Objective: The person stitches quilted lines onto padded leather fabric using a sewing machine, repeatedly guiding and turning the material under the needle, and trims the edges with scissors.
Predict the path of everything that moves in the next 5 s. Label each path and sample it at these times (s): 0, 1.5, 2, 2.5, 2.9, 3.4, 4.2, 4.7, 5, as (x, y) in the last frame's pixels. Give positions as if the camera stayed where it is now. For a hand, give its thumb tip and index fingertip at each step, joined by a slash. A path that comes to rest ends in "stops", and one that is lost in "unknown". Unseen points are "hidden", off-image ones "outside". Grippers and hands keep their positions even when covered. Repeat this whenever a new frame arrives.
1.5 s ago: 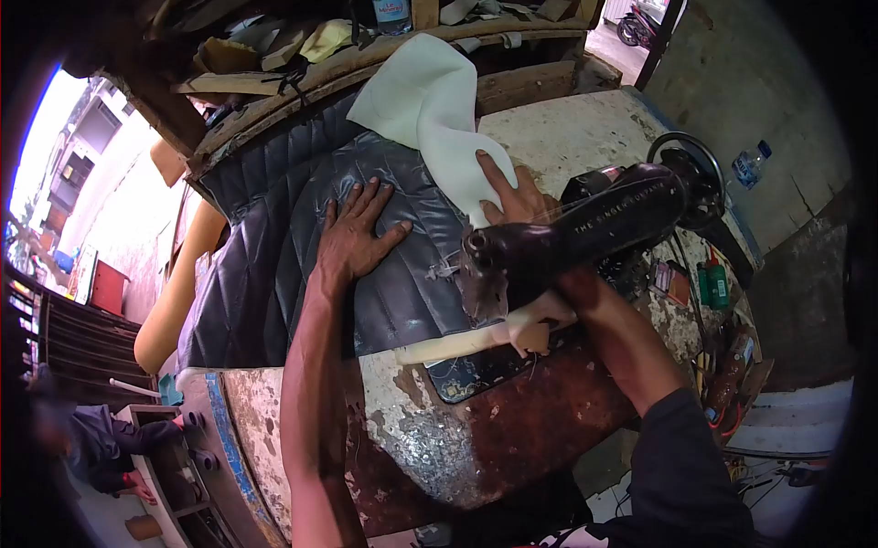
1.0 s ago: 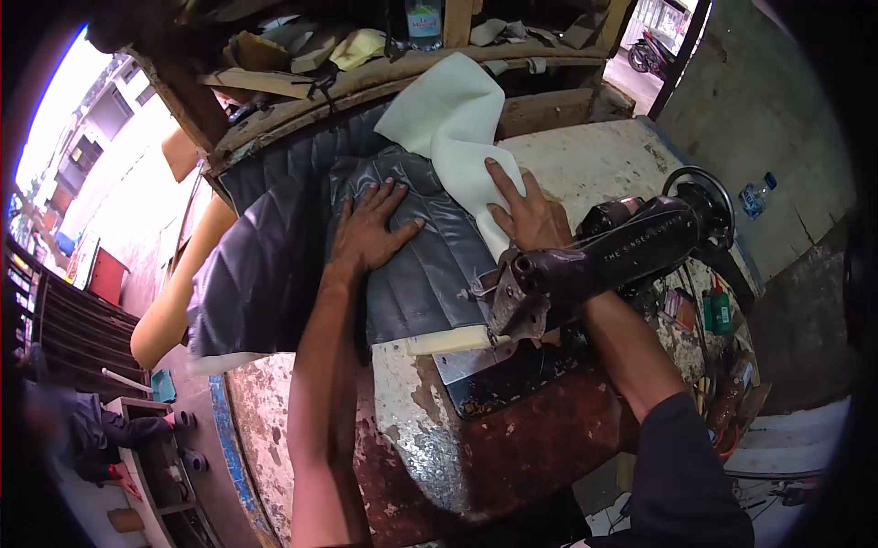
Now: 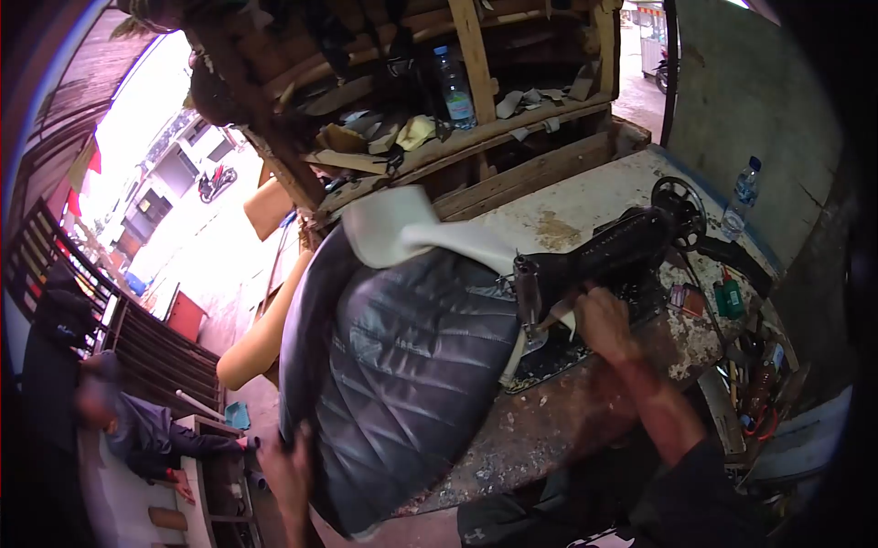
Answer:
gray quilted leather panel with foam backing: (405, 370) hidden (400, 461) (397, 464) (395, 463) (395, 470) (429, 493) (514, 481) (541, 473)
orange-handled scissors: (759, 419) (759, 419) (759, 411) (538, 484) (532, 440) (744, 390) (752, 394) stops

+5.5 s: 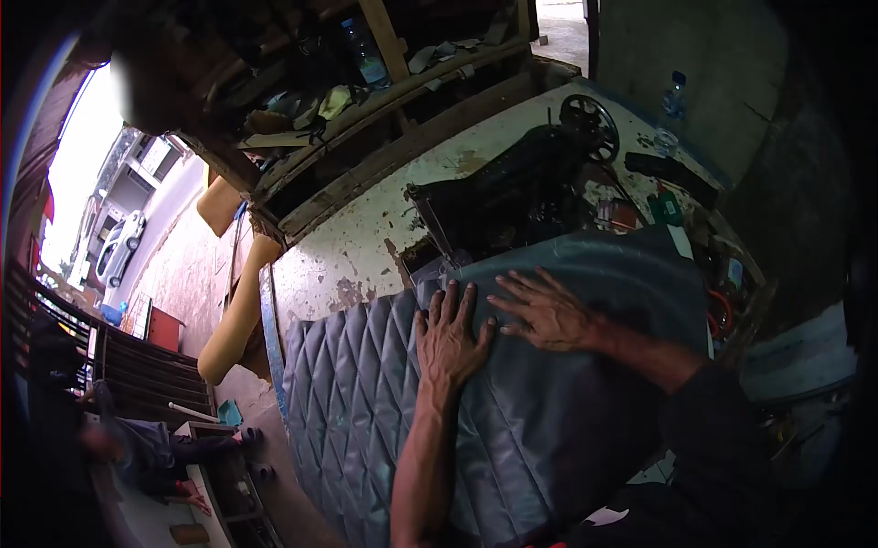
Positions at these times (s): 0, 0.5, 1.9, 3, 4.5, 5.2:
gray quilted leather panel with foam backing: (487, 390) (486, 366) (487, 362) (473, 339) (499, 342) (504, 341)
left hand: (490, 324)/(469, 286) (485, 310)/(459, 273) (488, 301)/(458, 266) (464, 277)/(435, 252) (529, 388)/(519, 337) (532, 392)/(521, 341)
right hand: (508, 332)/(496, 296) (500, 321)/(486, 285) (488, 286)/(481, 259) (471, 263)/(466, 242) (696, 291)/(694, 262) (662, 172)/(673, 186)

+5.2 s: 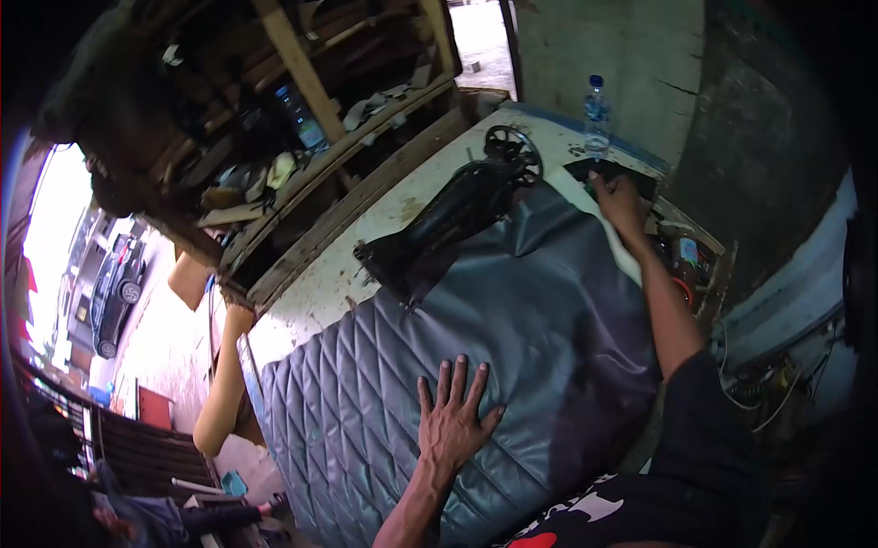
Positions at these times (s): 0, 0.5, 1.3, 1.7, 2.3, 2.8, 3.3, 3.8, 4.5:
gray quilted leather panel with foam backing: (466, 370) (451, 370) (446, 374) (447, 354) (438, 369) (439, 380) (447, 378) (467, 360) (451, 379)
green oil bottle with red nozzle: (594, 188) (578, 183) (555, 176) (554, 174) (549, 274) (441, 313) (518, 367) (722, 362) (645, 202)
left hand: (503, 411)/(482, 367) (531, 441)/(531, 411) (547, 466)/(553, 440) (541, 460)/(549, 434) (541, 456)/(550, 432) (542, 456)/(548, 432) (540, 458)/(548, 432) (539, 455)/(548, 432) (541, 447)/(546, 426)
right hand: (590, 177)/(605, 187) (585, 189)/(597, 198) (552, 187)/(555, 177) (563, 183)/(560, 161) (553, 292)/(553, 242) (451, 321)/(443, 297) (537, 376)/(516, 351) (714, 381)/(712, 348) (633, 211)/(649, 190)

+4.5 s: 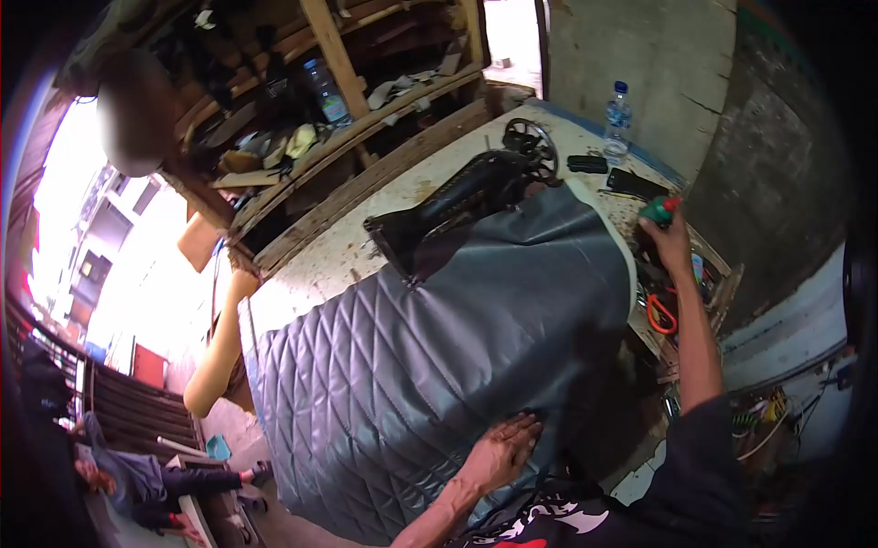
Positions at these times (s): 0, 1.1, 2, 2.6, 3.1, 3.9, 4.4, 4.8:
gray quilted leather panel with foam backing: (446, 363) (431, 362) (436, 350) (432, 347) (424, 343) (412, 331) (402, 319) (392, 311)
green oil bottle with red nozzle: (658, 212) (620, 196) stops
left hand: (527, 442)/(534, 422) (434, 374)/(420, 344) (403, 301)/(388, 280) (396, 286)/(380, 269) (389, 278)/(374, 261) unknown
right hand: (645, 219)/(663, 201) (473, 343)/(453, 340) (421, 276)/(420, 260) (419, 274)/(429, 267) (413, 272)/(397, 241) (391, 243)/(388, 220) (382, 231)/(379, 213) (375, 225)/(375, 209)

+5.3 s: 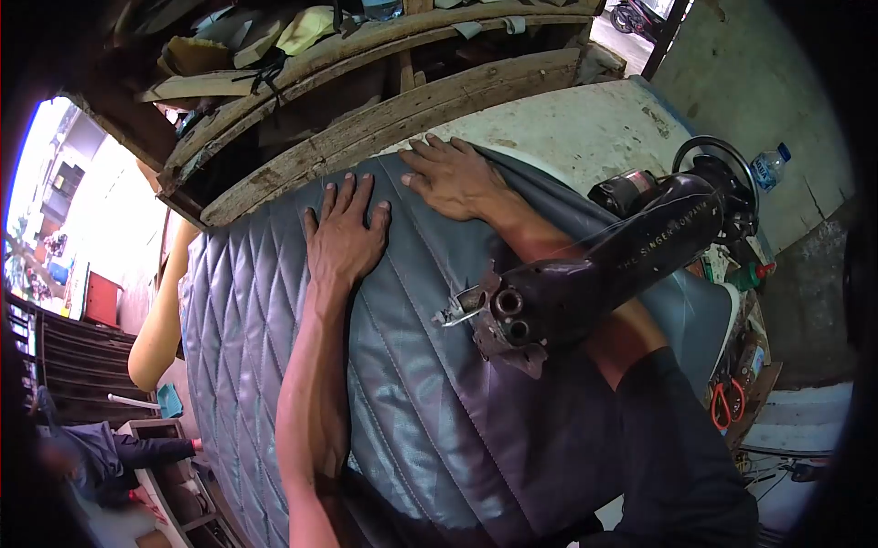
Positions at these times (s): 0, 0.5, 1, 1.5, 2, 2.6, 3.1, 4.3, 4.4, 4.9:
gray quilted leather panel with foam backing: (418, 342) (416, 334) (465, 374) (466, 359) (446, 342) (434, 330) (418, 311) (404, 291) (411, 290) (412, 285)
left hand: (383, 205)/(363, 176) (378, 197)/(357, 171) (466, 373)/(437, 322) (459, 361)/(428, 311) (446, 330)/(413, 287) (421, 302)/(398, 251) (409, 271)/(387, 225) (447, 339)/(417, 288) (453, 374)/(427, 321) (448, 359)/(421, 305)
right hand: (405, 180)/(404, 150) (410, 170)/(412, 143) (500, 326)/(498, 273) (497, 319)/(495, 279) (474, 288)/(472, 246) (458, 261)/(451, 208) (436, 231)/(437, 187) (487, 299)/(484, 255) (514, 322)/(511, 278) (507, 303)/(507, 265)

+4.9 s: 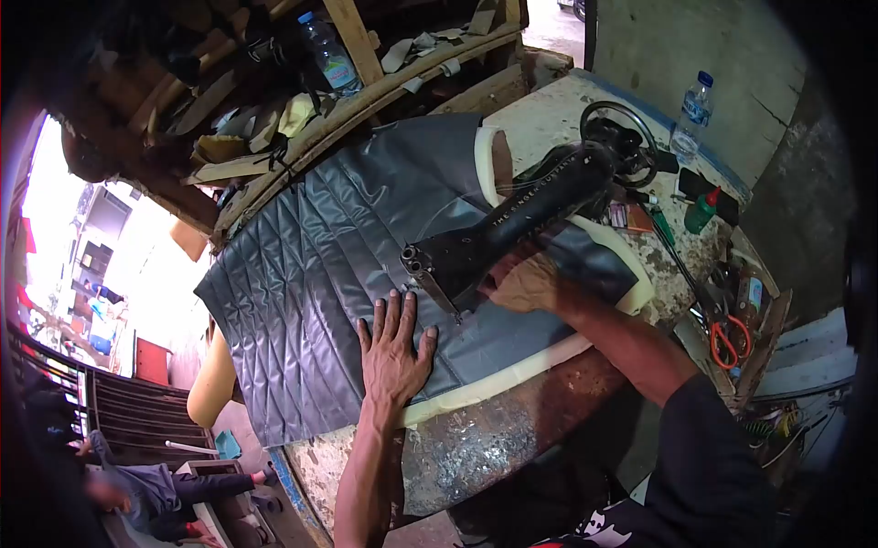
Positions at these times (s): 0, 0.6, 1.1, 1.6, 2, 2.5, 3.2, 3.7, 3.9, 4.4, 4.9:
gray quilted leather panel with foam backing: (398, 281) (383, 270) (370, 264) (355, 259) (349, 267) (339, 287) (323, 416) (298, 392) (302, 394) (312, 427) (333, 449)
orange-handled scissors: (724, 330) (724, 330) (724, 330) (724, 330) (724, 330) (724, 330) (724, 330) (720, 331) (719, 332) (715, 333) (450, 481)
right hand: (472, 282)/(471, 256) (459, 265)/(446, 235) (457, 251)/(435, 221) (432, 242)/(424, 209) (449, 256)/(444, 238) (438, 257)/(432, 259) (564, 245)/(554, 233) (564, 69)/(565, 65) (656, 94)/(653, 81) (721, 328)/(734, 308) (454, 457)/(439, 460)

